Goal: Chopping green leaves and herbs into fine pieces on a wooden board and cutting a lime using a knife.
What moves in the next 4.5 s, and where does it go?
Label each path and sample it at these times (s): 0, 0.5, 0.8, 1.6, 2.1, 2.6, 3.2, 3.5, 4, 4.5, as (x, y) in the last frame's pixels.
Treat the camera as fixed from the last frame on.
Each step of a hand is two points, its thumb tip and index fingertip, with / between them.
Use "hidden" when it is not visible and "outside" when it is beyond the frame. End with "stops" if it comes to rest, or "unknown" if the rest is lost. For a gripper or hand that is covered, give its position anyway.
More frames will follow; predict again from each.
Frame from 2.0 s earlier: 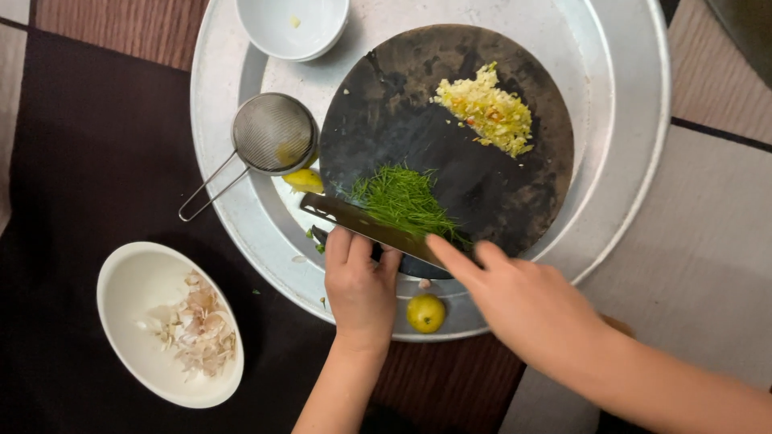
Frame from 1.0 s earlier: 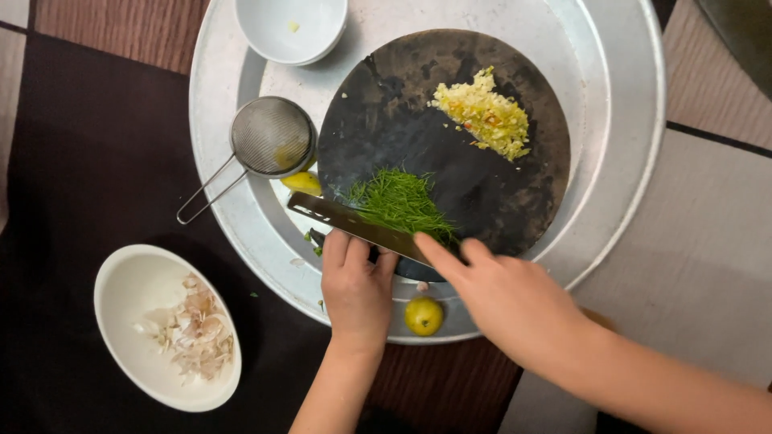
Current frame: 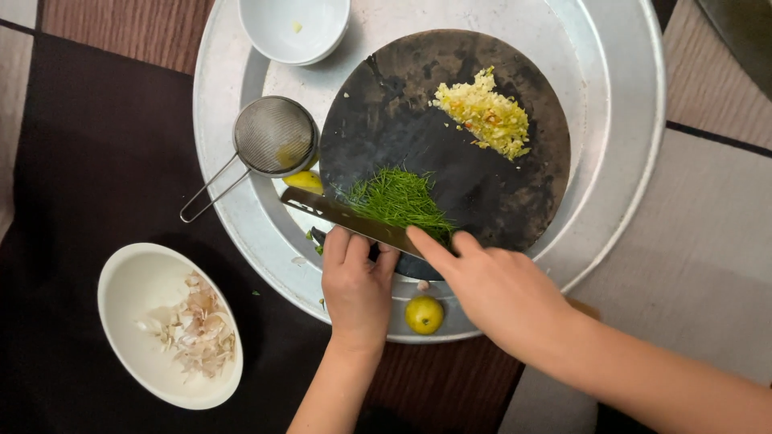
wooden-handled knife with lettered blade: (376, 229) (378, 230) (398, 241) (385, 236) (387, 236) (385, 225) (416, 245) (405, 239) (404, 240) (398, 236)
right hand: (484, 282)/(414, 230) (484, 282)/(415, 230) (505, 292)/(436, 240) (494, 289)/(424, 235) (496, 290)/(424, 235) (461, 272)/(418, 230) (501, 305)/(458, 253) (492, 294)/(446, 242) (503, 299)/(443, 243) (500, 293)/(434, 239)

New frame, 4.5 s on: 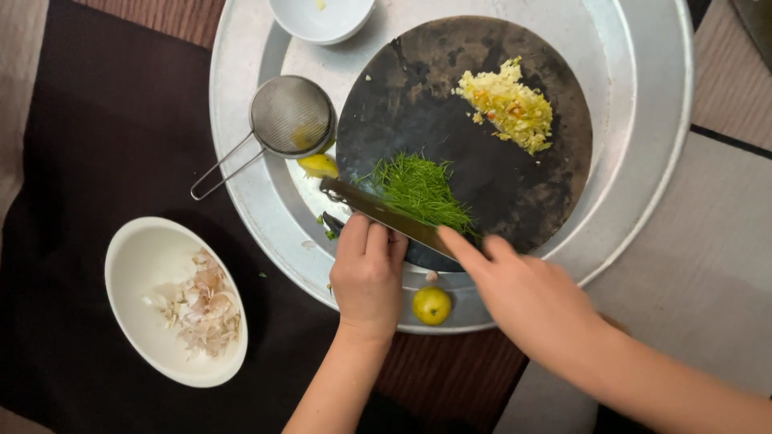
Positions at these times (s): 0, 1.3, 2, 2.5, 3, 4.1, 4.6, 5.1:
wooden-handled knife with lettered blade: (409, 225) (418, 237) (384, 219) (380, 216) (423, 226) (455, 207) (428, 236) (398, 218)
pile of shredded green herbs: (419, 189) (419, 189) (419, 189) (419, 189) (419, 189) (439, 171) stops
left hand: (385, 222)/(385, 245) (383, 226)/(385, 241) (381, 224)/(384, 248) (382, 225)/(382, 247) (388, 222)/(389, 223) (390, 223)/(387, 219) (381, 230)/(376, 249) (385, 229)/(381, 248)
right hand: (509, 288)/(445, 230) (526, 299)/(461, 242) (484, 270)/(423, 218) (478, 270)/(418, 215) (494, 295)/(461, 244) (514, 272)/(487, 224) (505, 306)/(470, 250) (495, 280)/(435, 224)

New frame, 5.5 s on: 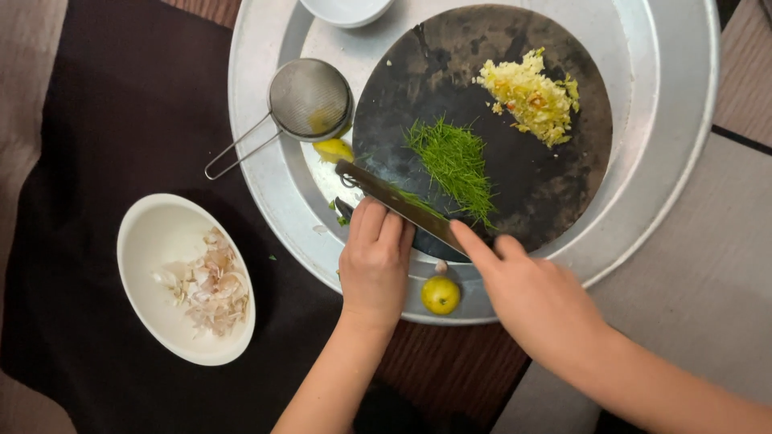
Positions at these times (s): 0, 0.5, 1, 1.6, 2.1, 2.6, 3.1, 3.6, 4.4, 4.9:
wooden-handled knife with lettered blade: (422, 216) (408, 209) (398, 205) (418, 221) (413, 216) (400, 208) (395, 205) (407, 211) (433, 211) (438, 212)
left hand: (404, 214)/(397, 226) (402, 213)/(395, 231) (401, 213)/(394, 234) (401, 213)/(396, 226) (401, 212)/(396, 224) (399, 211)/(396, 227) (400, 212)/(396, 228) (398, 211)/(393, 231) (404, 210)/(402, 207) (396, 203)/(382, 194)
right hand: (515, 287)/(460, 224) (511, 277)/(447, 215) (500, 272)/(440, 212) (520, 295)/(459, 231) (514, 289)/(454, 225) (496, 272)/(439, 215) (491, 269)/(434, 212) (510, 281)/(445, 219) (491, 268)/(461, 226) (492, 264)/(460, 225)

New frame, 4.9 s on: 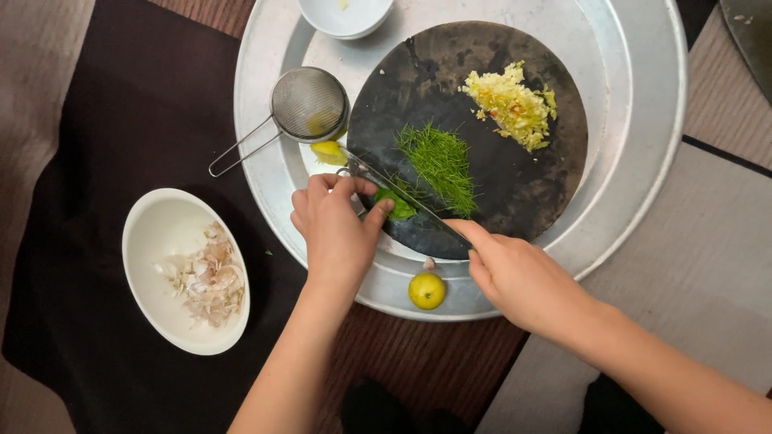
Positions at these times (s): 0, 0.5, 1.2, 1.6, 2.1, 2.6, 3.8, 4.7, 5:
wooden-handled knife with lettered blade: (425, 210) (425, 209) (428, 211) (427, 210) (428, 212) (417, 209) (425, 212) (454, 198) (441, 215)
bunch of green leaves: (393, 203) (400, 207) (402, 211) (403, 209) (401, 206) (401, 206) (395, 200) (399, 198) (375, 211)
left hand: (387, 202)/(373, 193) (385, 210)/(387, 205) (399, 233)/(393, 208) (391, 212)/(390, 208) (393, 209)/(384, 211) (390, 213)/(387, 211) (396, 209)/(391, 212) (404, 214)/(392, 208) (380, 220)/(375, 213)
right hand: (474, 260)/(446, 224) (473, 254)/(452, 225) (474, 254)/(452, 224) (474, 253)/(454, 226) (473, 255)/(454, 226) (474, 257)/(449, 223) (467, 259)/(451, 228) (488, 258)/(474, 222) (484, 274)/(464, 242)

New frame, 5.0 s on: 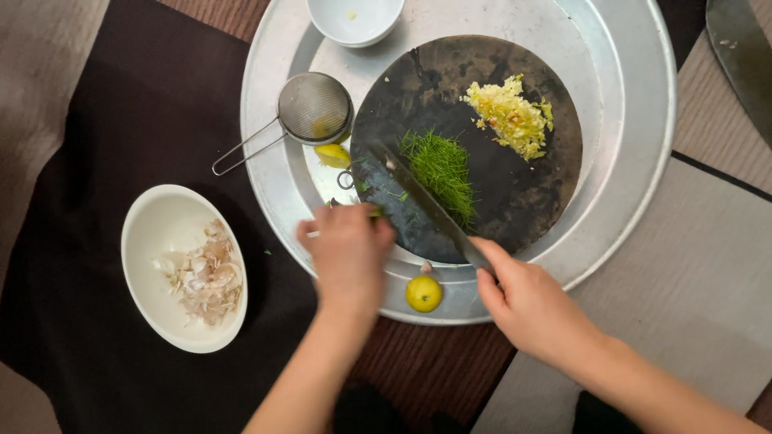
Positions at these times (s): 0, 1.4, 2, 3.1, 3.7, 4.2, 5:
wooden-handled knife with lettered blade: (440, 218) (443, 221) (470, 224) (539, 245) (523, 245) (534, 262) (492, 253)
bunch of green leaves: (375, 212) (313, 193) stops
left hand: (380, 222)/(375, 215) (338, 217)/(326, 227) (363, 224)/(327, 194) (471, 232)/(452, 156) (466, 287)/(527, 238) (412, 268)/(436, 170) (367, 242)/(407, 194)
right hand: (481, 276)/(461, 245) (480, 273)/(466, 242) (516, 281)/(526, 254) (584, 309)/(614, 296) (556, 283)/(533, 285) (578, 315)/(548, 309) (545, 311)/(527, 293)

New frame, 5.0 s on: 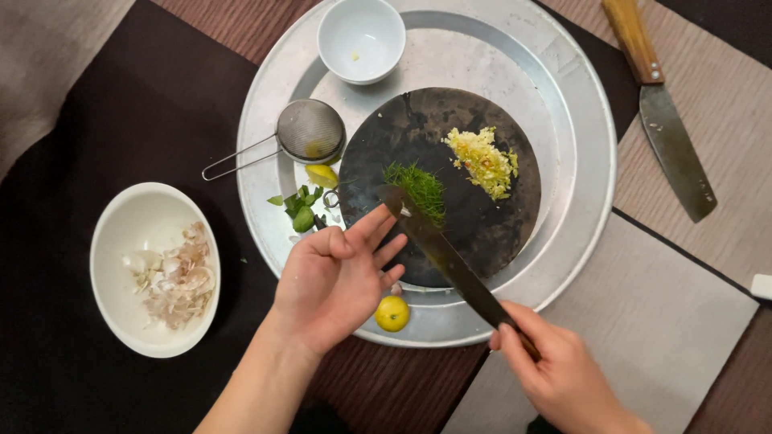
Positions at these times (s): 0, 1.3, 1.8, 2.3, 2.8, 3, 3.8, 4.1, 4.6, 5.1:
wooden-handled knife with lettered blade: (461, 276) (537, 290) (537, 290) (537, 290) (541, 296) (543, 295) (571, 221) (609, 146) (476, 223) (464, 247)
whole yellow lime: (392, 313) (392, 313) (392, 313) (392, 313) (400, 311) (377, 298) (367, 107) (377, 169) (391, 181) (383, 181)
round dark wooden cutting board: (440, 186) (440, 186) (440, 186) (440, 186) (440, 186) (440, 186) (440, 187) (468, 179) stops
left hand: (350, 251)/(390, 213) (328, 243)/(298, 208) (387, 256)/(356, 222) (363, 283)/(347, 247) (408, 329)/(403, 291) (395, 310)/(380, 273) (373, 94)/(363, 81) (382, 167)/(365, 150) (402, 186)/(381, 175) (389, 182)/(373, 173)

